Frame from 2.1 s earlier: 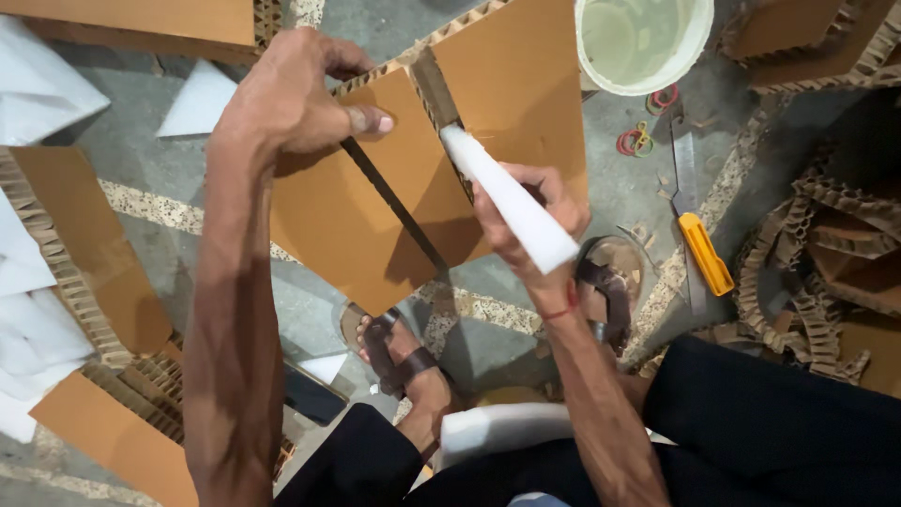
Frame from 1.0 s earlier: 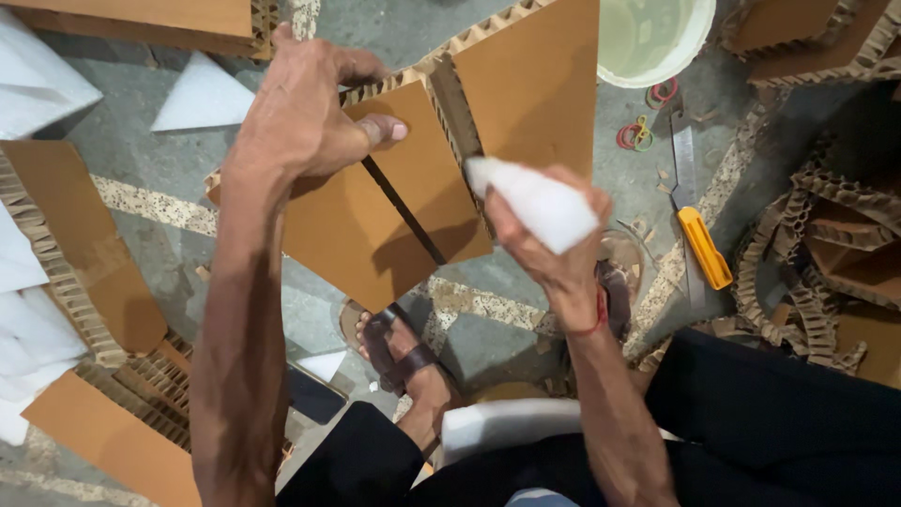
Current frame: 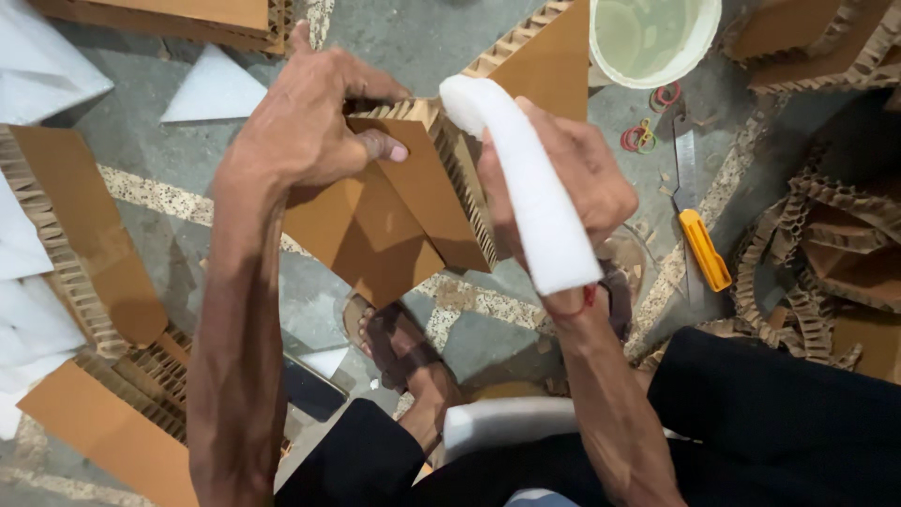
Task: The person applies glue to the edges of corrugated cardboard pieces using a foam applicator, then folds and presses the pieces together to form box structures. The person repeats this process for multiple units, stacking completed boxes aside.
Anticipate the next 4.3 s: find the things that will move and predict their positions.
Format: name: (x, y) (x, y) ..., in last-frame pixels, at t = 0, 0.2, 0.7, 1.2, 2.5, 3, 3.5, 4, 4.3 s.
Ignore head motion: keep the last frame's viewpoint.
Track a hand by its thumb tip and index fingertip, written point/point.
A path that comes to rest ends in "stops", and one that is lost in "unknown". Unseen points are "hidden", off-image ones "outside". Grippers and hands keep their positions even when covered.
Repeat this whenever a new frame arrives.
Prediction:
grooved brown honeycomb cardboard panel: (429, 180) (430, 182) (439, 184) (435, 175) (433, 160) (426, 151) (431, 155) (417, 157) (409, 156)
white foam applicator strip: (529, 180) (516, 208) (570, 205) (537, 242) hidden hidden (711, 58) (649, 139) (520, 229)
left hand: (396, 151)/(408, 104) (399, 156)/(408, 104) (391, 155)/(404, 108) (394, 138)/(379, 87) (380, 132)/(378, 76) (375, 119)/(367, 61) (382, 120)/(377, 60) (369, 118)/(361, 66) (362, 114)/(348, 60)
right hand: (495, 145)/(523, 108) (494, 204)/(506, 161) (516, 177)/(535, 153) (516, 251)/(528, 242) (682, 46)/(692, 32) (717, 23)/(733, 22) (763, 22)/(765, 32) (621, 154)/(621, 145) (500, 232)/(508, 210)

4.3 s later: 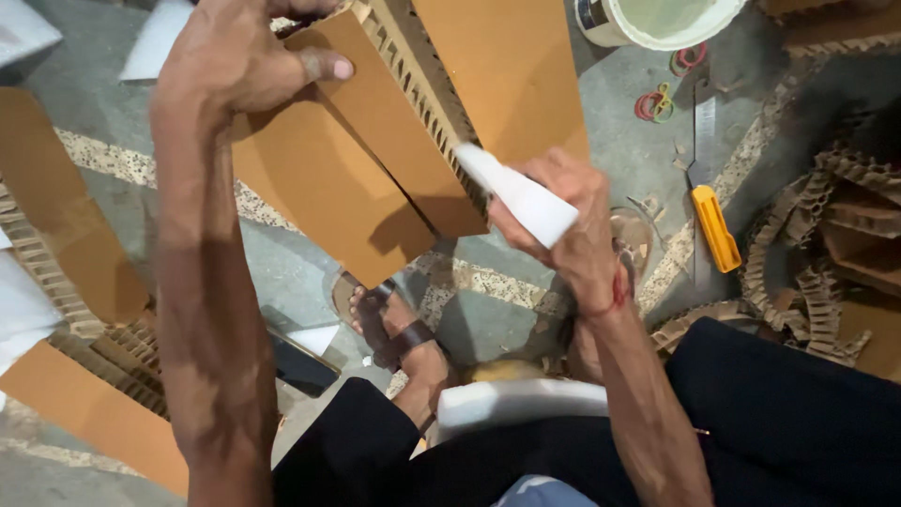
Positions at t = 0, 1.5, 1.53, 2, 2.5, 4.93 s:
grooved brown honeycomb cardboard panel: (398, 115) (411, 139) (407, 137) (396, 118) (393, 124) (433, 116)
white foam applicator strip: (521, 197) (518, 174) (512, 182) (529, 224) (572, 216) (767, 135)
left hand: (344, 66)/(326, 1) (325, 71)/(314, 61) (325, 71)/(314, 61) (332, 63)/(321, 49) (325, 61)/(311, 53) (375, 36)/outside
right hand: (499, 200)/(508, 177) (482, 186)/(503, 160) (477, 192)/(496, 168) (511, 237)/(530, 230) (530, 241)/(553, 214) (681, 129)/(728, 99)

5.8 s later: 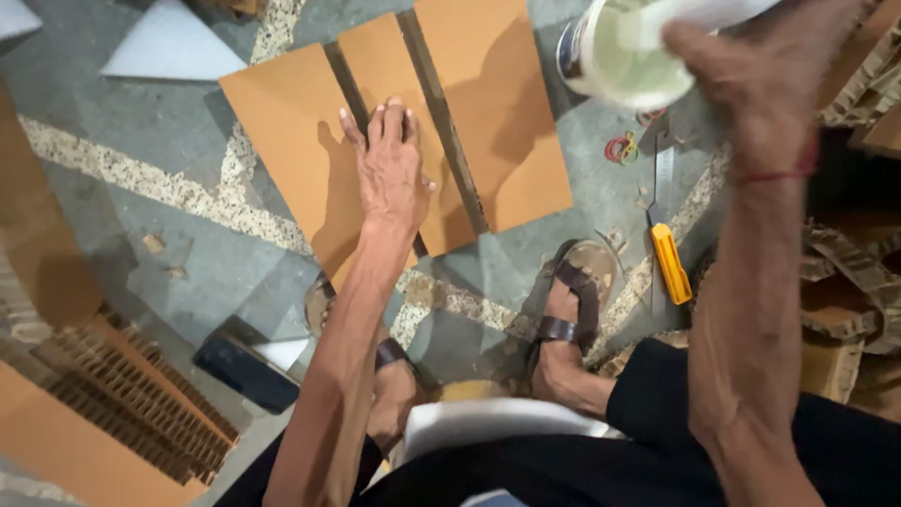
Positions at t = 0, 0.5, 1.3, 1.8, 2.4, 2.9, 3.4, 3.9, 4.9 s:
white foam applicator strip: (704, 11) (701, 39) (544, 181) (511, 257) (495, 219) (476, 109) (464, 71) (452, 35) (443, 35)
left hand: (425, 186)/(405, 113) (428, 186)/(406, 114) (427, 187)/(405, 119) (412, 173)/(402, 119) (413, 167)/(399, 121) (416, 163)/(402, 125) (417, 177)/(403, 126) (416, 170)/(402, 125) (416, 157)/(405, 118)
right hand: (676, 33)/outside (722, 15)/(730, 14) (503, 191)/(525, 175) (483, 250)/(515, 254) (463, 202)/(477, 199) (450, 103)/(467, 87) unknown

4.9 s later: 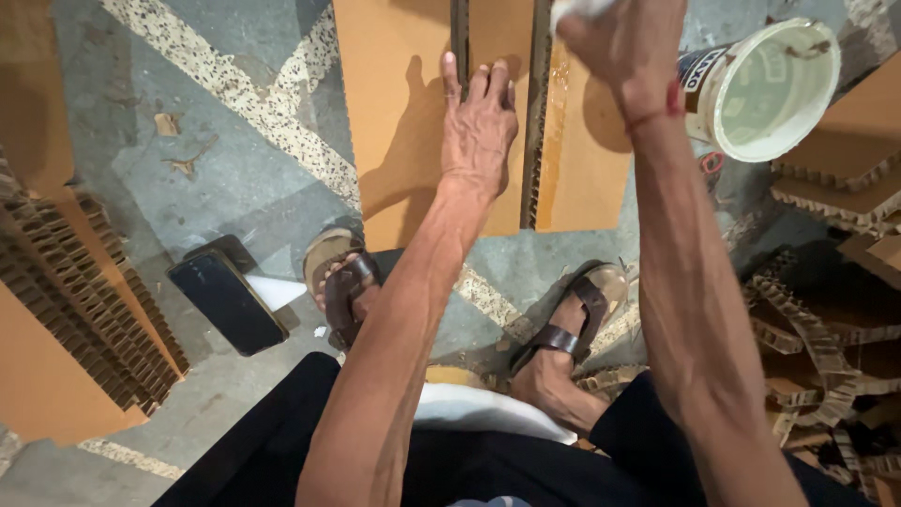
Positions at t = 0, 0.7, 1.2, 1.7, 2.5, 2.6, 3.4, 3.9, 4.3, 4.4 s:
white foam applicator strip: (580, 8) (591, 154) (595, 84) (599, 5) (614, 46) (612, 80) (607, 101) (566, 196) (626, 189) (597, 181)
left hand: (490, 123)/(496, 78) (490, 133)/(495, 79) (490, 128)/(496, 76) (487, 134)/(494, 79) (492, 130)/(496, 78) (491, 132)/(496, 82) (491, 131)/(493, 79) (486, 135)/(493, 78) (494, 101)/(496, 76) (496, 95)/(494, 73)
right hand: (570, 16)/(599, 16) (557, 182)/(583, 152) unknown

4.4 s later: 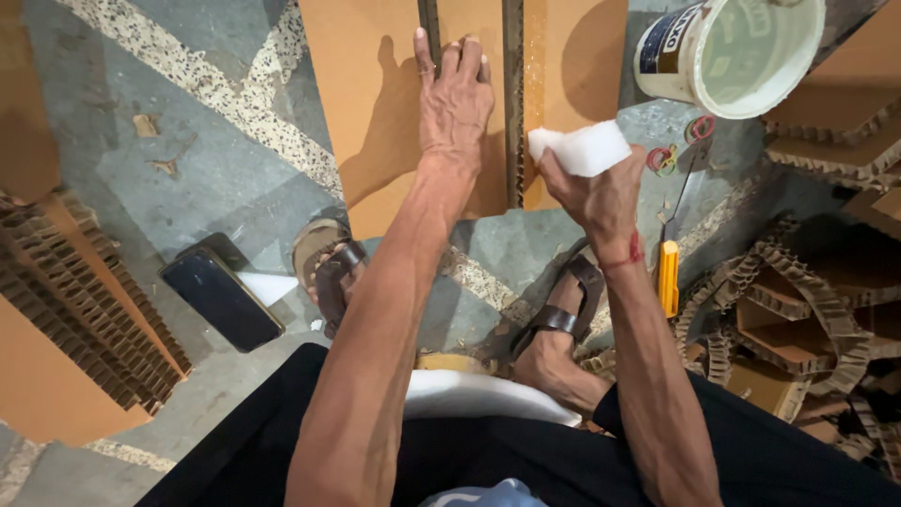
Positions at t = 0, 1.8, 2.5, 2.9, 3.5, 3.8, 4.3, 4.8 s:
white foam applicator strip: (580, 148) hidden hidden (584, 57) (681, 150) (826, 51) (797, 38) (804, 69)
left hand: (474, 73)/(471, 51) (472, 95)/(470, 61) (464, 107)/(467, 52) (467, 97)/(467, 59) (473, 102)/(471, 59) (468, 121)/(476, 62) stops

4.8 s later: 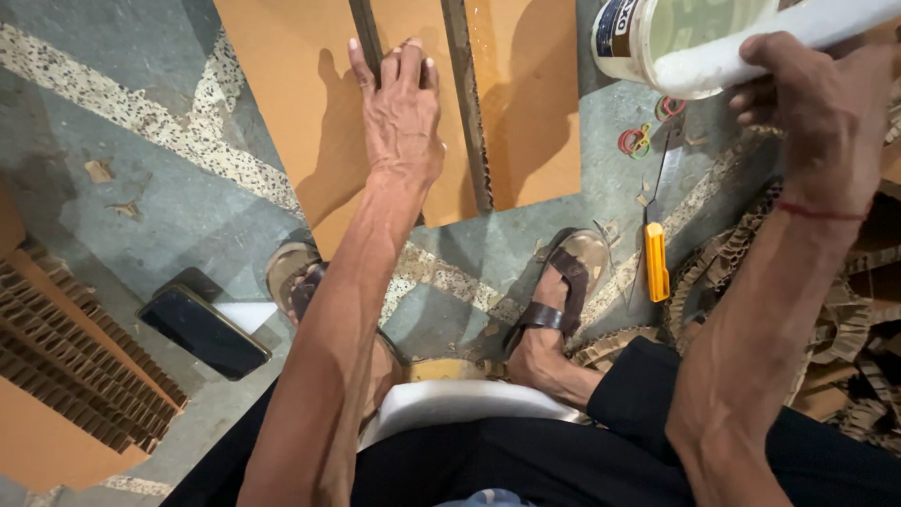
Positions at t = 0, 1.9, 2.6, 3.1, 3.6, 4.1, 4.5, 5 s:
white foam applicator strip: (767, 45) hidden (524, 19) (535, 165) (515, 165) (550, 105) (539, 171) (549, 161)
left hand: (424, 126)/(424, 60) (426, 91)/(419, 63) (426, 91)/(420, 54) (428, 101)/(422, 52) (427, 98)/(422, 54) (430, 112)/(421, 58) (425, 101)/(421, 53) (430, 103)/(424, 55)

